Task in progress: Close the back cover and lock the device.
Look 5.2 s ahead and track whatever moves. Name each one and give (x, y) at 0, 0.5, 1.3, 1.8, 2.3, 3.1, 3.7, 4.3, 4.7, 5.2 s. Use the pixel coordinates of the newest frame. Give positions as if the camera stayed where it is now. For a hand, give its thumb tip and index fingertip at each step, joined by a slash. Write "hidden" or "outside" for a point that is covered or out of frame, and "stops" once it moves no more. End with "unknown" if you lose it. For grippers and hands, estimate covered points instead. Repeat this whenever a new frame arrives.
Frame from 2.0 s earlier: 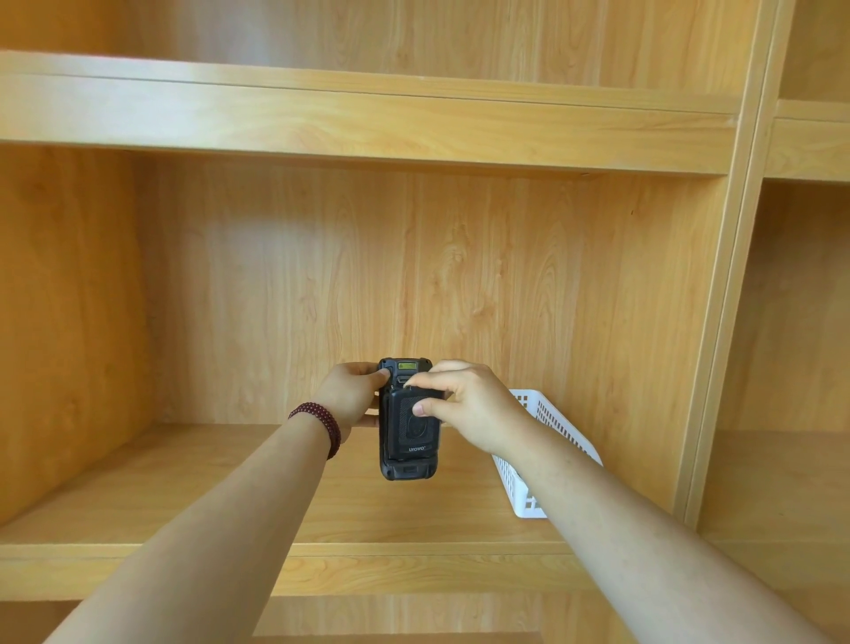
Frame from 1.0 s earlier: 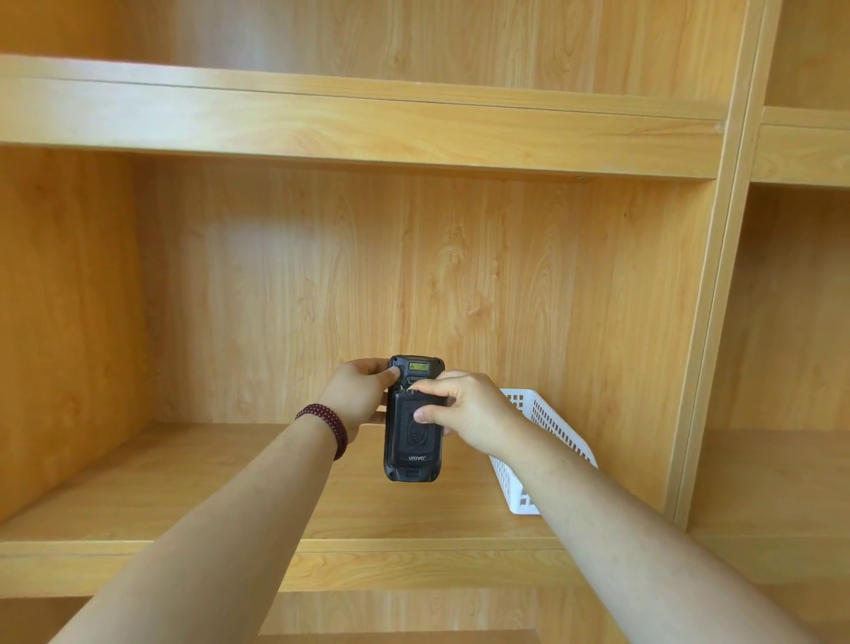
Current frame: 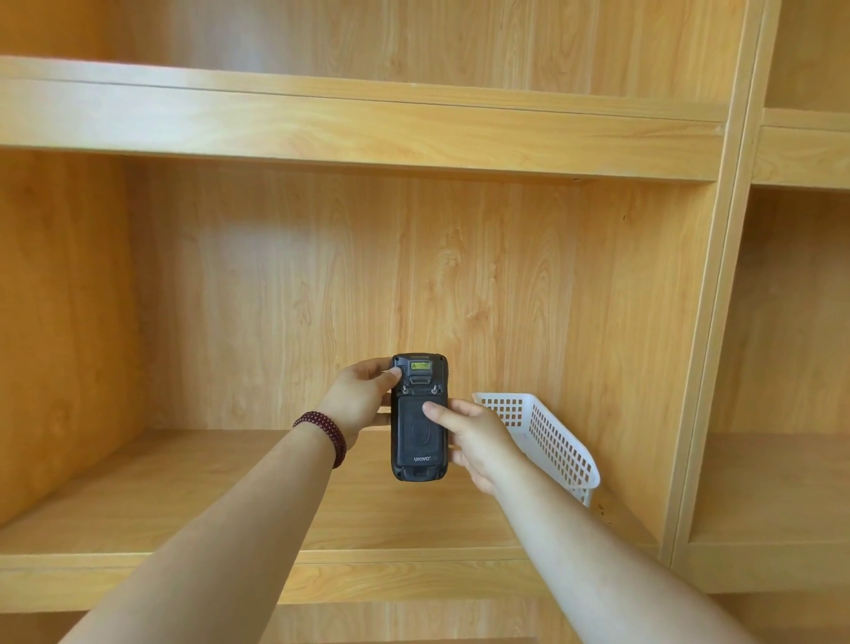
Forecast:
left hand: (396, 370)/(406, 368) (410, 405)/(401, 351) (408, 407)/(402, 358) (409, 412)/(404, 365) (405, 408)/(400, 364) (406, 400)/(400, 355) (407, 403)/(398, 361) (405, 396)/(393, 364) (403, 398)/(407, 382) (406, 400)/(409, 385)
right hand: (422, 407)/(419, 405) (420, 399)/(415, 397) (427, 405)/(420, 395) (428, 412)/(432, 400) (422, 414)/(434, 398) (426, 404)/(436, 391) (426, 408)/(438, 395) (422, 405)/(427, 373) stops

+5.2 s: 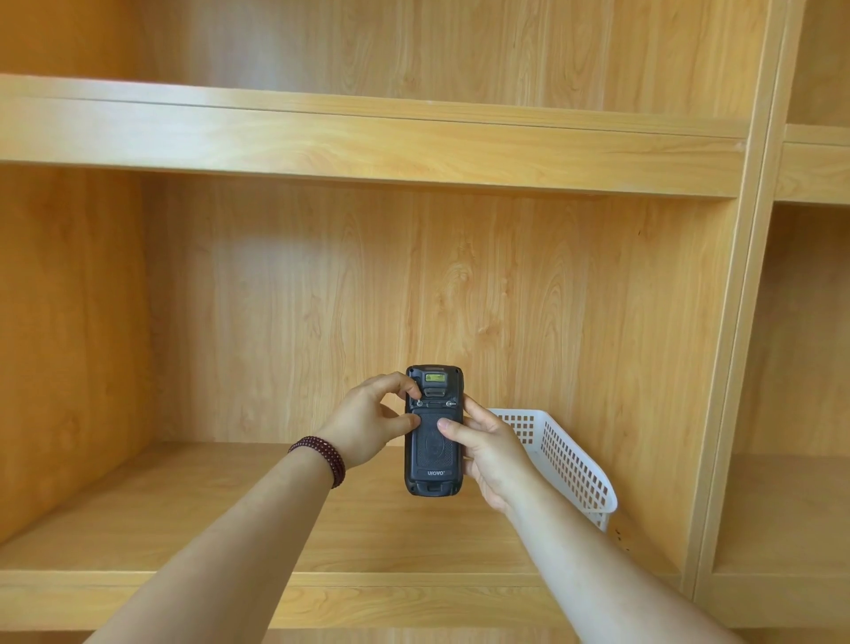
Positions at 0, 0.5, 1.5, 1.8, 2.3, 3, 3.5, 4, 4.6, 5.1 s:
left hand: (416, 417)/(420, 402) (416, 420)/(413, 408) (417, 414)/(423, 389) (418, 410)/(421, 379) (420, 411)/(415, 379) (426, 403)/(420, 394) (429, 449)/(427, 406) (423, 428)/(421, 408) (414, 405)/(412, 417) (427, 431)/(416, 414)
right hand: (436, 425)/(438, 393) (432, 427)/(435, 397) (436, 427)/(438, 396) (438, 418)/(441, 387) (438, 423)/(440, 393) (433, 413)/(430, 393) (440, 404)/(434, 385) (437, 446)/(445, 395) (435, 414)/(426, 418) (434, 420)/(426, 416)

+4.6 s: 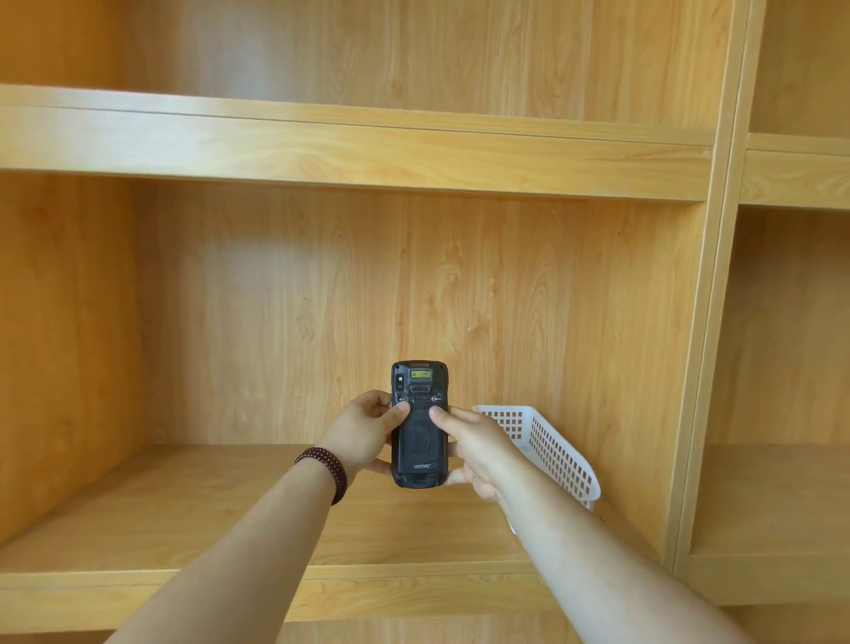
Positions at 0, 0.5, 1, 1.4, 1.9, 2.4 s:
black handheld scanner: (420, 424) (419, 426) (415, 431) (413, 445) (409, 481) (408, 492)
black back cover: (420, 438) (419, 441) (415, 444) (415, 453) (409, 483) (408, 495)
left hand: (406, 402)/(403, 414) (418, 427)/(407, 410) (407, 415)/(402, 416) (407, 443)/(401, 438) (400, 474)/(391, 483) (399, 483)/(386, 492)
right hand: (425, 410)/(417, 414) (425, 416)/(417, 413) (419, 426)/(412, 419) (417, 436)/(413, 433) (410, 467)/(418, 476) (410, 478)/(429, 484)

